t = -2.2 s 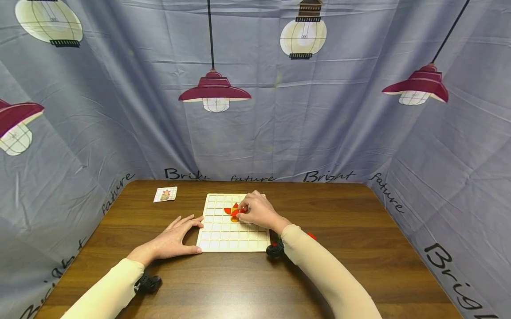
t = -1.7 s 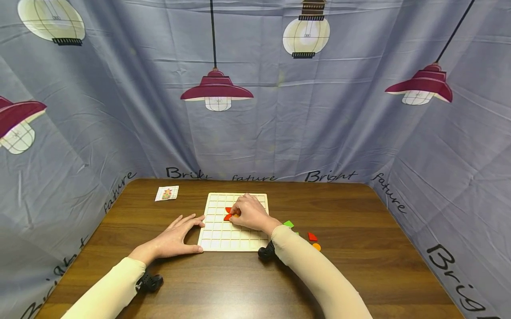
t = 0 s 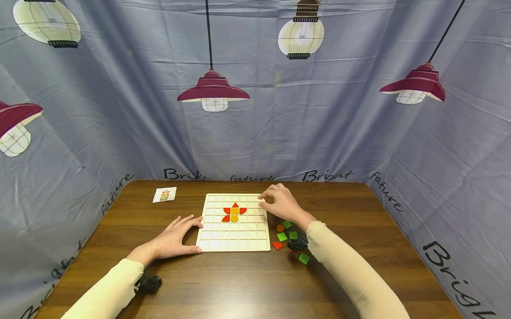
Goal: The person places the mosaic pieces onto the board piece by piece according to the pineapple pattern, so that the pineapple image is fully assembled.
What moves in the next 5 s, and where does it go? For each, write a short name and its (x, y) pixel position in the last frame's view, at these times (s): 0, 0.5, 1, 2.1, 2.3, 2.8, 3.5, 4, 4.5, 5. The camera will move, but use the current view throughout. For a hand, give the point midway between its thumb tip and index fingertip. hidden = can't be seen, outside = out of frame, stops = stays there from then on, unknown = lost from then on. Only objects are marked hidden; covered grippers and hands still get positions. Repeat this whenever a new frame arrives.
right hand: (264, 203) (292, 214) (310, 234) (311, 229) (312, 230) (314, 230) (311, 229) (314, 231) stops

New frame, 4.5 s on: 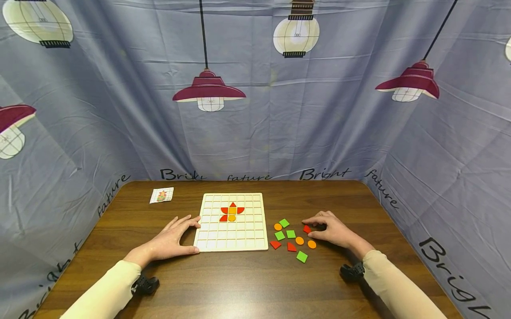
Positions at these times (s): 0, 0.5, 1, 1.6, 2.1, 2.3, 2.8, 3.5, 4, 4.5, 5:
red quarter-circle piece: (307, 229) (307, 230) (307, 229) (295, 219) (247, 216) (242, 218) stops
right hand: (311, 230) (313, 230) (312, 231) (299, 222) (252, 219) (247, 219) (246, 220) (248, 219) (249, 218) (265, 210) (284, 218)

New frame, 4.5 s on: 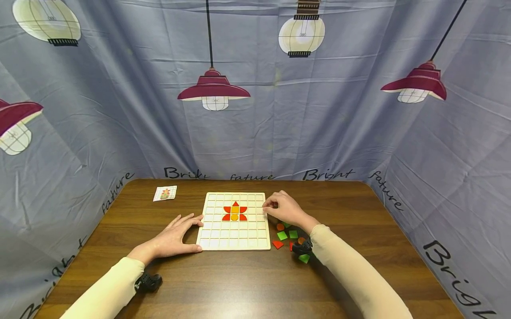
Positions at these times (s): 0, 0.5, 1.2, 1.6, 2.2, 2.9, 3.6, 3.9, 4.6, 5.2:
green square piece: (287, 223) (287, 223) (287, 223) (288, 224) (288, 222) (247, 220) (235, 225) stops
right hand: (268, 210) (287, 218) (293, 224) (295, 226) (295, 225) (255, 222) (243, 225) (242, 225) (267, 211) (287, 221)

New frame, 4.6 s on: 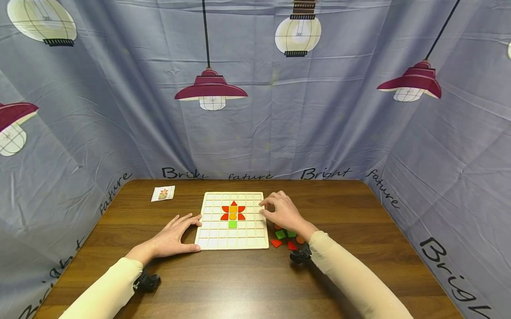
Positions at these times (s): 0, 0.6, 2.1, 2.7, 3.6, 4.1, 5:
orange round piece: (278, 227) (278, 227) (276, 224) (239, 223) (223, 224) stops
right hand: (265, 210) (285, 220) (280, 226) (245, 224) (228, 225) (243, 215) (303, 229)

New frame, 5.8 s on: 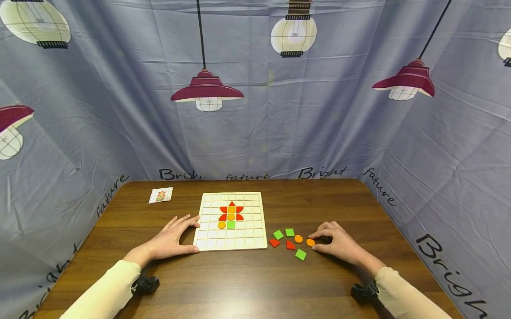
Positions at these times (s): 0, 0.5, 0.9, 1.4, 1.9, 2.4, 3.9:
orange round piece: (311, 242) (310, 243) (310, 243) (303, 233) (257, 222) (242, 224) (240, 224)
right hand: (316, 244) (315, 244) (316, 245) (307, 235) (262, 225) (247, 226) (269, 214)

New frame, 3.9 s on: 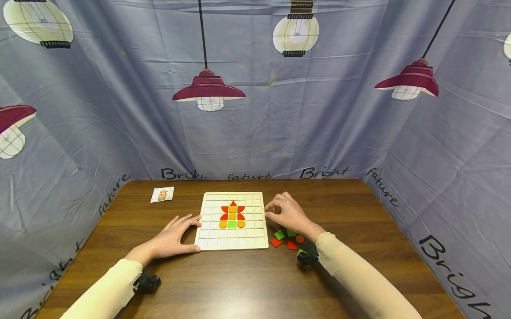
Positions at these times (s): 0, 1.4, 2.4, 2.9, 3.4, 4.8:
orange round piece: (299, 238) (300, 238) (300, 239) (299, 235) (269, 228) (232, 232)
right hand: (270, 214) (304, 240) (305, 242) (305, 238) (273, 230) (237, 234)

